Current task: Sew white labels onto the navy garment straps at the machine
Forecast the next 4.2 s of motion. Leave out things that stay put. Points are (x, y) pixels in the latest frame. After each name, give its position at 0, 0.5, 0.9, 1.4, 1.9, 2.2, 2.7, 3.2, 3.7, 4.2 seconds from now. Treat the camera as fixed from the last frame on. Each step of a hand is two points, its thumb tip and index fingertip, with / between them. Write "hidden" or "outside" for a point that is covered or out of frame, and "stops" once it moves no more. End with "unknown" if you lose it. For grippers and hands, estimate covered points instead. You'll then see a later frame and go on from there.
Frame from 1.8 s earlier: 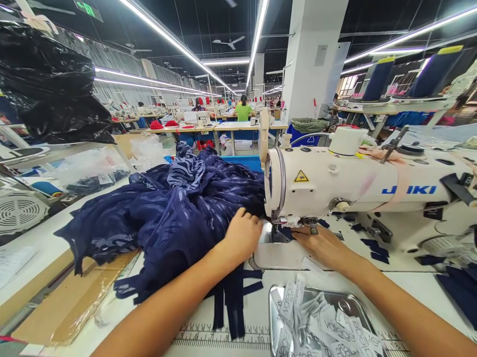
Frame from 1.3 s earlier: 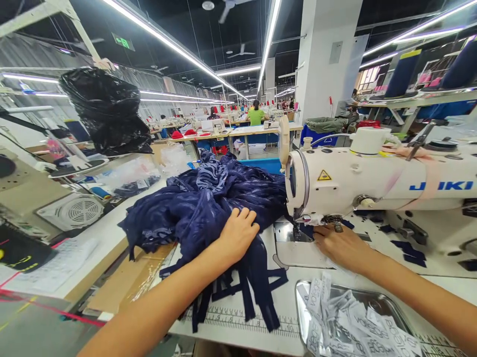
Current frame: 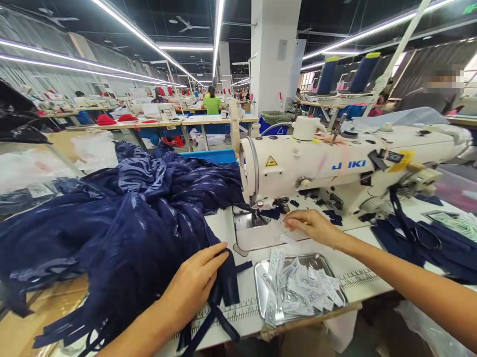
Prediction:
pile of navy garments: (127, 233) (127, 221) stops
navy garment strap: (224, 264) (256, 241) (253, 237) (250, 254) (247, 253) (247, 253) (259, 219) (257, 225) (258, 228) (258, 229)
white printed label: (288, 239) (288, 236) (288, 233) (256, 239) (256, 237) (258, 237) (255, 213) (252, 218) (250, 222) (251, 223)
small navy fabric piece: hidden hidden hidden hidden hidden hidden hidden hidden (297, 219) (327, 207)
left hand: (213, 264)/(230, 255) (253, 238)/(253, 248) (259, 229)/(250, 237) (264, 235)/(258, 244) (263, 237)/(258, 241) (261, 238)/(258, 244) (257, 226)/(255, 231) (255, 232)/(253, 237) stops
right hand: (287, 221)/(285, 231) (303, 243)/(300, 246) (297, 233)/(300, 238) (261, 232)/(263, 238) (261, 233)/(266, 237) (268, 235)/(267, 235) (319, 217)/(310, 217) unknown

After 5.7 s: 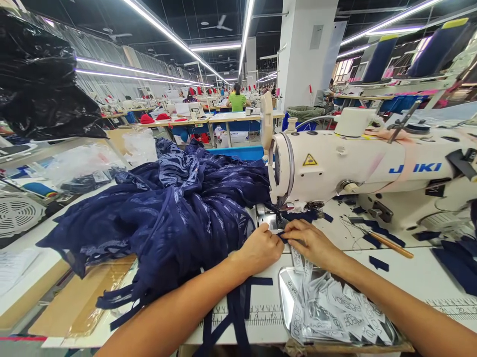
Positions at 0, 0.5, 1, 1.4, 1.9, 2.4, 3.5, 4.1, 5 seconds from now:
navy garment strap: (280, 236) (282, 232) (281, 222) (282, 221) (283, 219) (272, 218) (278, 217) (280, 217) (266, 210)
white printed label: (274, 231) hidden hidden hidden hidden (272, 218) (273, 216) (274, 216) hidden
small navy fabric piece: (284, 236) (285, 233) (285, 225) (285, 224) (289, 222) (283, 221) stops
left hand: (278, 243)/(274, 246) (277, 247)/(278, 246) (282, 240)/(284, 240) (284, 237)/(285, 236) (283, 231)/(283, 233) (260, 223)/(265, 225) (273, 235)/(282, 230) (270, 234)/(281, 228) (266, 224)/(265, 218)
right hand: (289, 238)/(281, 242) (300, 232)/(283, 232) (299, 227)/(283, 224) (299, 224)/(283, 222) (298, 221)/(282, 220) (291, 231)/(284, 223) (297, 231)/(284, 230) (295, 231)/(283, 228) (290, 226)/(286, 217)

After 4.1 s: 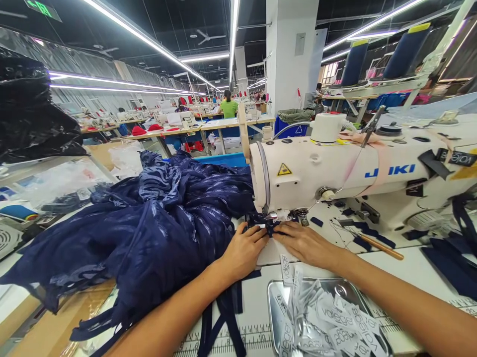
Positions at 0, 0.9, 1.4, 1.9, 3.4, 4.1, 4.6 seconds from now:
navy garment strap: (268, 227) (255, 221) (255, 217) (257, 218) hidden hidden hidden
small navy fabric piece: (273, 229) (272, 230) (279, 230) (277, 231) (282, 228) (288, 227) (288, 227)
navy garment strap: hidden hidden hidden hidden (257, 265) (264, 250) (260, 260)
white printed label: hidden hidden hidden hidden hidden (295, 263) (260, 251)
left hand: (259, 246)/(270, 239) (255, 236)/(255, 229) (260, 232)/(264, 222) (260, 231)/(264, 221) (243, 273)/(247, 271) (271, 244)/(266, 251) (267, 241)/(265, 248)
right hand: (284, 241)/(273, 238) (279, 235)/(276, 225) (298, 241)/(289, 245) (293, 243)/(287, 248) (292, 234)/(290, 233) (302, 257)/(306, 268) (277, 238)/(265, 246)

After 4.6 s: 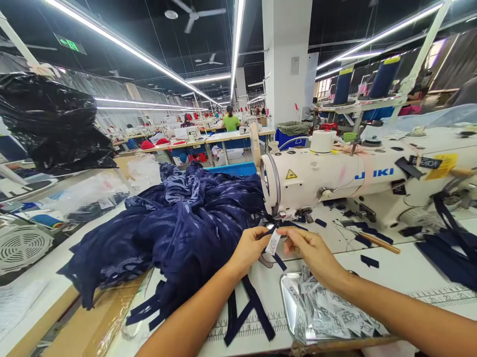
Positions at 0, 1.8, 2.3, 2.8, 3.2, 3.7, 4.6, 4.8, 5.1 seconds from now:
navy garment strap: (274, 250) (284, 231) (283, 237) (279, 244) stops
white printed label: (274, 242) hidden hidden (272, 235) (269, 234) (275, 239) stops
small navy fabric piece: hidden hidden (294, 227) (293, 234) (283, 241) (285, 243) (283, 242) stops
left hand: (279, 233)/(277, 241) (281, 238)/(281, 242) (282, 247)/(278, 251) (278, 250)/(274, 254) (275, 247)/(274, 249) (278, 251)/(277, 251) (276, 252)/(273, 253) (274, 260)/(275, 259) (274, 260)/(277, 261)
right hand: (288, 229)/(278, 238) (309, 198)/(303, 198) (302, 239)/(301, 244) (296, 242)/(298, 250) (284, 237)/(287, 246) (286, 237)/(289, 246) (293, 248)/(284, 252) (294, 248)/(282, 250) (294, 248)/(280, 247)

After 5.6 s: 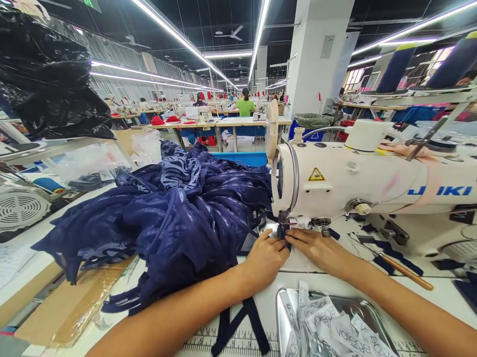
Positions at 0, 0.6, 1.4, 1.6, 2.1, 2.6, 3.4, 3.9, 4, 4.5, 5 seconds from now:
navy garment strap: (282, 233) (282, 232) (282, 232) (271, 234) (280, 230) (280, 231) (279, 228) (266, 222) (266, 219) (269, 220) (269, 219)
left hand: (283, 253)/(285, 254) (284, 249)/(286, 250) (278, 245)/(282, 243) (259, 236)/(266, 236) (277, 243)/(281, 240) (275, 248)/(283, 245) (267, 244)/(279, 239) (267, 236)/(265, 232) (267, 235)/(268, 226) (272, 233)/(273, 228) (272, 233)/(273, 228)
right hand: (305, 246)/(284, 239) (302, 242)/(284, 237) (301, 237)/(285, 231) (294, 249)/(286, 240) (292, 250)/(282, 239) (296, 251)/(284, 244) (289, 250)/(282, 238) (292, 240)/(290, 230) (294, 245)/(296, 239) (307, 245)/(303, 254) (303, 246)/(299, 254)

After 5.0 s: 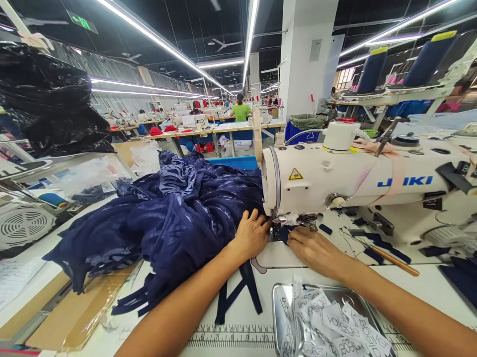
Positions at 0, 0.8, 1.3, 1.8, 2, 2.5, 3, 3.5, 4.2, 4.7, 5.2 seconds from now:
small navy fabric piece: (284, 234) (281, 233) (289, 230) (294, 231) (296, 235) (296, 235) (296, 235) hidden hidden hidden hidden
navy garment strap: hidden hidden hidden (267, 277) (277, 256) (276, 253) (270, 258) (264, 264) stops
white printed label: hidden hidden hidden hidden hidden (294, 301) (299, 264) (275, 247) stops
left hand: (268, 232)/(269, 228) (269, 228)/(268, 225) (258, 256)/(258, 259) (258, 269)/(265, 274) (270, 248)/(280, 247) (278, 245)/(280, 248) (281, 248)/(275, 253) (280, 244)/(277, 251) (281, 249)/(277, 249) (280, 248)/(276, 252) (283, 252)/(276, 251)
right hand: (297, 243)/(294, 251) (291, 244)/(287, 249) (306, 235)/(300, 239) (307, 242)/(303, 240) (309, 264)/(312, 272) (300, 304)/(294, 305) (306, 253)/(308, 258) (278, 238)/(283, 244) (280, 241)/(280, 234) (281, 242)/(277, 235) (280, 243)/(275, 235)

